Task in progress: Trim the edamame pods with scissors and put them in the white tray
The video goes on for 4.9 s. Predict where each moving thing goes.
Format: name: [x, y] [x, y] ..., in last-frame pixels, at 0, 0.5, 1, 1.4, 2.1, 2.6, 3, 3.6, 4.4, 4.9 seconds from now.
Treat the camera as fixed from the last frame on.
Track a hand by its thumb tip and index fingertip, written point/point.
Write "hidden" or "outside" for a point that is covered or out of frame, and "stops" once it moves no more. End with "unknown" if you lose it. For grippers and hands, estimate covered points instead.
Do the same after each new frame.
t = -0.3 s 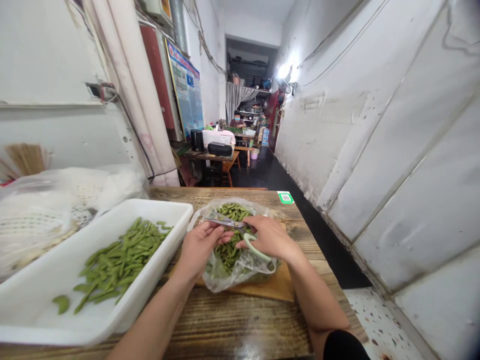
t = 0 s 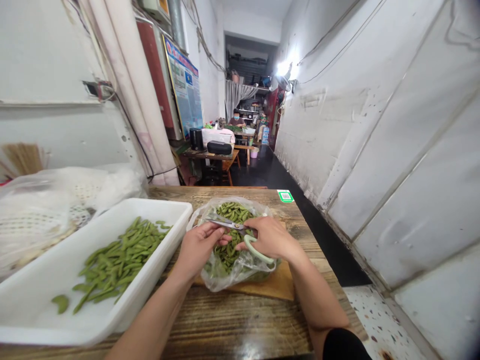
scissors with pale green handles: [242, 230] [248, 224] [241, 226] [239, 229] [250, 221] [252, 221] [250, 222] [249, 221] [246, 226] [241, 229]
green edamame pod: [219, 228] [217, 221] [212, 225] [211, 225] [183, 218] hidden hidden hidden hidden hidden
left hand: [231, 228]/[228, 228] [215, 226]/[214, 222] [212, 228]/[210, 222] [211, 228]/[210, 223] [185, 221]/[184, 215] [244, 246]/[248, 245] [249, 247]/[248, 250] [232, 230]/[228, 227] [225, 226]/[221, 221] [223, 229]/[227, 227]
right hand: [236, 245]/[244, 233] [238, 243]/[245, 223] [235, 249]/[240, 224] [231, 252]/[238, 228] [241, 234]/[253, 228] [247, 231]/[257, 227] [245, 234]/[256, 229] [244, 232]/[254, 227] [240, 242]/[247, 227] [236, 248]/[242, 229]

